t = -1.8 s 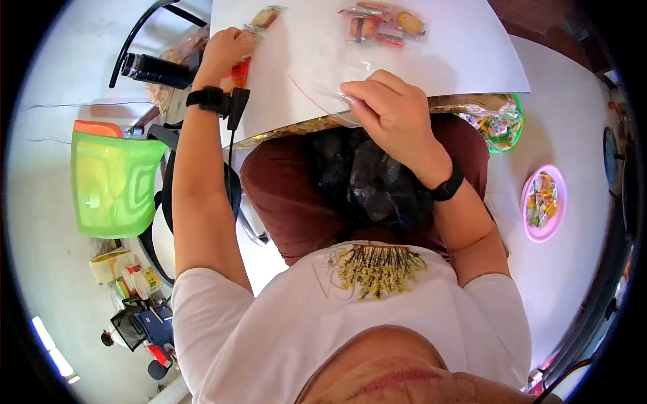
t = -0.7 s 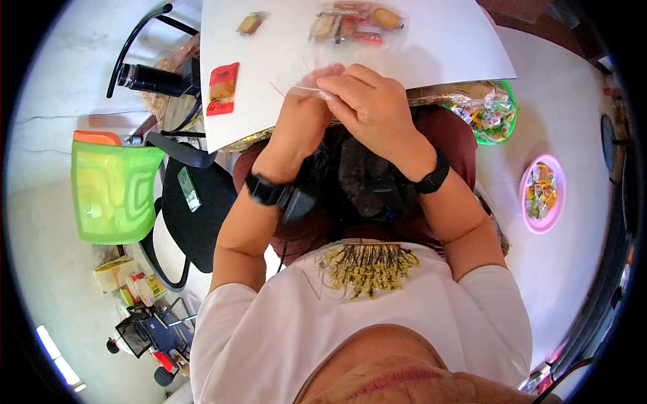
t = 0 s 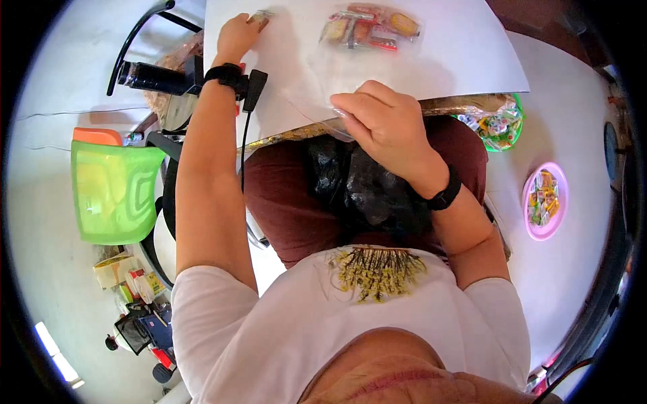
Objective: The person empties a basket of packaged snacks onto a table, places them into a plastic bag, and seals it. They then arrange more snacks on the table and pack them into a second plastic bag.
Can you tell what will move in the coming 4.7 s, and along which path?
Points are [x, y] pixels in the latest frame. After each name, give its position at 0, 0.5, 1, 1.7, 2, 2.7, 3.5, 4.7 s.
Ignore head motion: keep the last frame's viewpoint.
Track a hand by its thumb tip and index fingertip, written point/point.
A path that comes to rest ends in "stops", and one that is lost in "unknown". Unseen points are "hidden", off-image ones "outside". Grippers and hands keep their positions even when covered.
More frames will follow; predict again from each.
clear zip bag: [349, 63] [370, 64] [377, 64] [352, 75] [341, 82] [344, 98] [363, 106] [333, 161]
small clear-wrapped yellow snack: [336, 30] [349, 35] [356, 41] [332, 46] [324, 48] [325, 65] hidden hidden
small clear-wrapped yellow snack: [260, 18] [267, 123] [406, 52] [389, 63] [381, 64] [388, 83] hidden hidden
red snack packet: [229, 91] [229, 91] [229, 91] [229, 91] [226, 90] [279, 179] [373, 57] [344, 170]
left hand: [261, 18]/[249, 20] [266, 125]/[272, 113] [396, 71]/[394, 53] [344, 123]/[345, 108] [229, 100]/[213, 98] [263, 177]/[269, 170] [369, 91]/[369, 65] [249, 146]/[243, 135]
right hand: [347, 115]/[340, 104] [347, 112]/[345, 102] [347, 117]/[342, 102] [345, 113]/[339, 102] [340, 114]/[334, 104] [357, 133]/[357, 124] [367, 166]/[368, 154] [445, 143]/[446, 134]

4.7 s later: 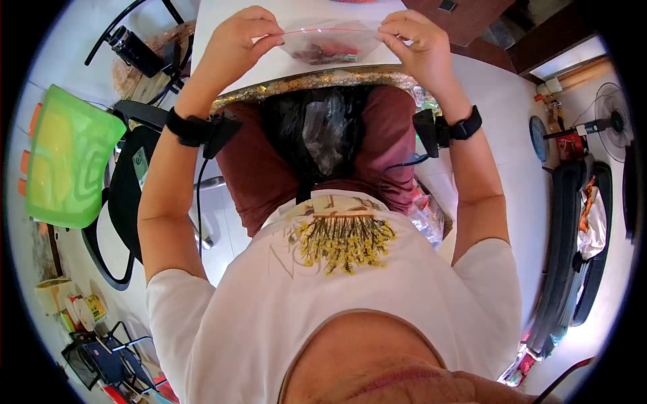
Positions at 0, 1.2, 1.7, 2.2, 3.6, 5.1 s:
clear zip bag: [329, 45] [267, 173] [259, 160] [257, 168] [260, 165] hidden
red snack packet: [334, 50] [277, 179] [268, 160] [274, 167] [272, 168] hidden
left hand: [277, 38]/[277, 30] [205, 154]/[197, 138] [205, 142]/[199, 122] [202, 125]/[198, 109] [195, 139]/[199, 142] unknown
right hand: [384, 35]/[384, 30] [316, 131]/[326, 126] [301, 96]/[293, 98] [303, 98]/[296, 106] [314, 95]/[299, 103] unknown

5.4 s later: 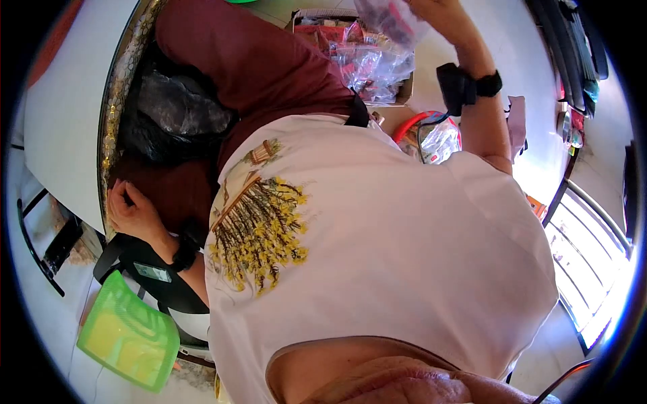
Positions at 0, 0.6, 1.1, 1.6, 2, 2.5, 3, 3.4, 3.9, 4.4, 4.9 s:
clear zip bag: [389, 20] [353, 49] [357, 46] [331, 48] [331, 48] [331, 48] [331, 48] [331, 48] hidden hidden hidden
left hand: [125, 183]/[122, 182] [128, 181]/[124, 181] [127, 187]/[124, 188] [125, 190]/[122, 193] [123, 195]/[120, 197] [122, 197]/[119, 200] [122, 199]/[119, 201] [123, 199]/[120, 202] [123, 198]/[119, 201] [124, 198]/[120, 200] [121, 199]/[111, 198]
right hand: outside [367, 47]/[373, 52] [376, 38]/[383, 39] unknown

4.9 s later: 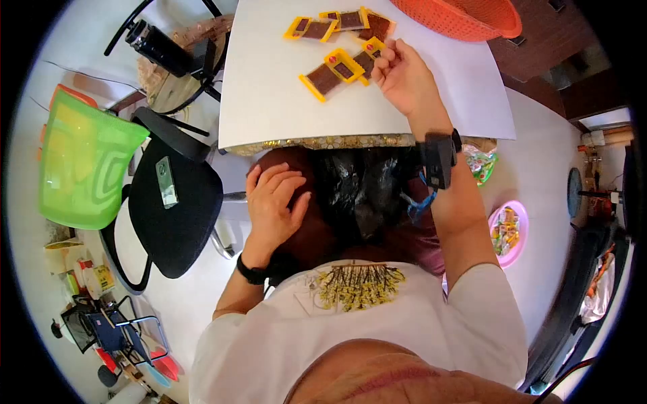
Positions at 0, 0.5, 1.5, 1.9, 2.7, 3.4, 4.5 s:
yellow-edged brown snack packet: [310, 29] [323, 27] [316, 23] [358, 21] stops
yellow-edged brown snack packet: [347, 20] [347, 20] [347, 20] [350, 19] [268, 30] [292, 26] [292, 26]
yellow-edged brown snack packet: [331, 75] [331, 75] [331, 75] [331, 75] [331, 75] [321, 38] [331, 20]
yellow-edged brown snack packet: [368, 60] [368, 60] [368, 60] [368, 60] [368, 60] [370, 62] [357, 77]
left hand: [300, 188]/[299, 178] [309, 42]/[311, 23] [283, 19]/[273, 18] [342, 28]/[336, 16] [257, 33]/[245, 36] [320, 40]/[310, 42] [346, 76]/[337, 69]
right hand: [399, 42]/[390, 45] [399, 45]/[390, 47] [398, 49]/[391, 50] [397, 49]/[389, 51] [406, 50]/[402, 53] [370, 89]/[377, 74] [366, 92]/[377, 59]

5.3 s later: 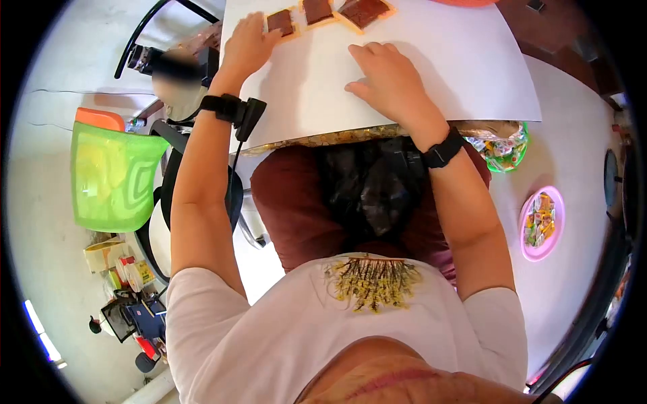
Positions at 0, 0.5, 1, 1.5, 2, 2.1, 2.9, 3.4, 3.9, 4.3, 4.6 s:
yellow-edged brown snack packet: [257, 31] [257, 31] [257, 31] [257, 31] [257, 31] [257, 31] [239, 50] [232, 59] [247, 45] [259, 35] [259, 35]
yellow-edged brown snack packet: [280, 46] [245, 37] stops
yellow-edged brown snack packet: [364, 11] [369, 9] [278, 8] [280, 20] [280, 20] [280, 20] [255, 29] [267, 27] [281, 26] stops
yellow-edged brown snack packet: hidden hidden [358, 8] [364, 5] [372, 5] [366, 6] [322, 17] [294, 22] [327, 22] stops
green and black office chair: [166, 197] [166, 197] [166, 197] [166, 197] [166, 197] [166, 197] [166, 197] [166, 197] [166, 197] [166, 197] [178, 227]
left hand: [279, 29]/[265, 18] [365, 18]/[344, 5] [272, 5]/[269, 9] [361, 13]/[345, 0] [364, 10]/outside outside [271, 31]/[250, 19] [281, 25]/[271, 18] [156, 144]/[160, 126] [217, 207]/[216, 207] [230, 196]/[207, 192]
right hand: [354, 84]/[359, 60] [359, 87]/[359, 64] [354, 84]/[359, 68] [358, 88]/[358, 67] [360, 90]/[361, 71] [359, 90]/[362, 73] [356, 94]/[353, 65] [305, 42]/[304, 18] [277, 166]/[241, 125] [288, 151]/[247, 130] [287, 140]/[250, 121]

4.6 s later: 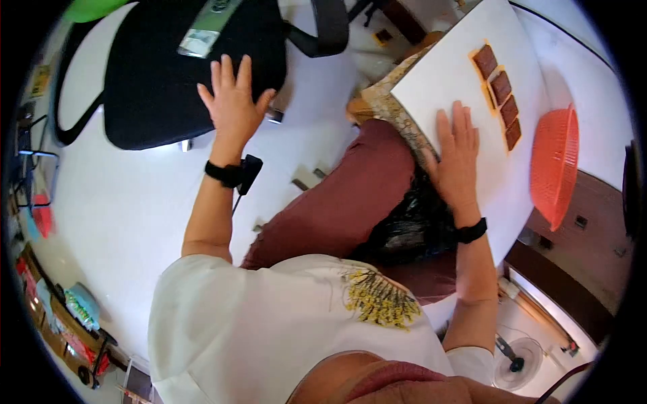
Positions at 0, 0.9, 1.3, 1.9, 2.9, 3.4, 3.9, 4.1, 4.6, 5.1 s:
green and black office chair: [187, 76] [192, 61] [183, 55] [184, 54] [175, 58] [189, 52] [206, 45] stops
left hand: [267, 93]/[248, 59] [276, 84]/[279, 39] [263, 83]/[272, 45] [270, 73]/[277, 35] [266, 78]/[273, 39] [279, 66]/[277, 29] [371, 45]/[377, 42] [369, 46]/[375, 42] [374, 53]/[380, 41] [374, 62]/[379, 49]
right hand: [427, 149]/[439, 111] [427, 149]/[445, 108] [423, 146]/[444, 106] [365, 197]/[374, 171] [372, 200]/[381, 181] [434, 151]/[459, 110] [429, 154]/[450, 122] [427, 163]/[450, 129] [431, 163]/[444, 150] [426, 158]/[438, 144]

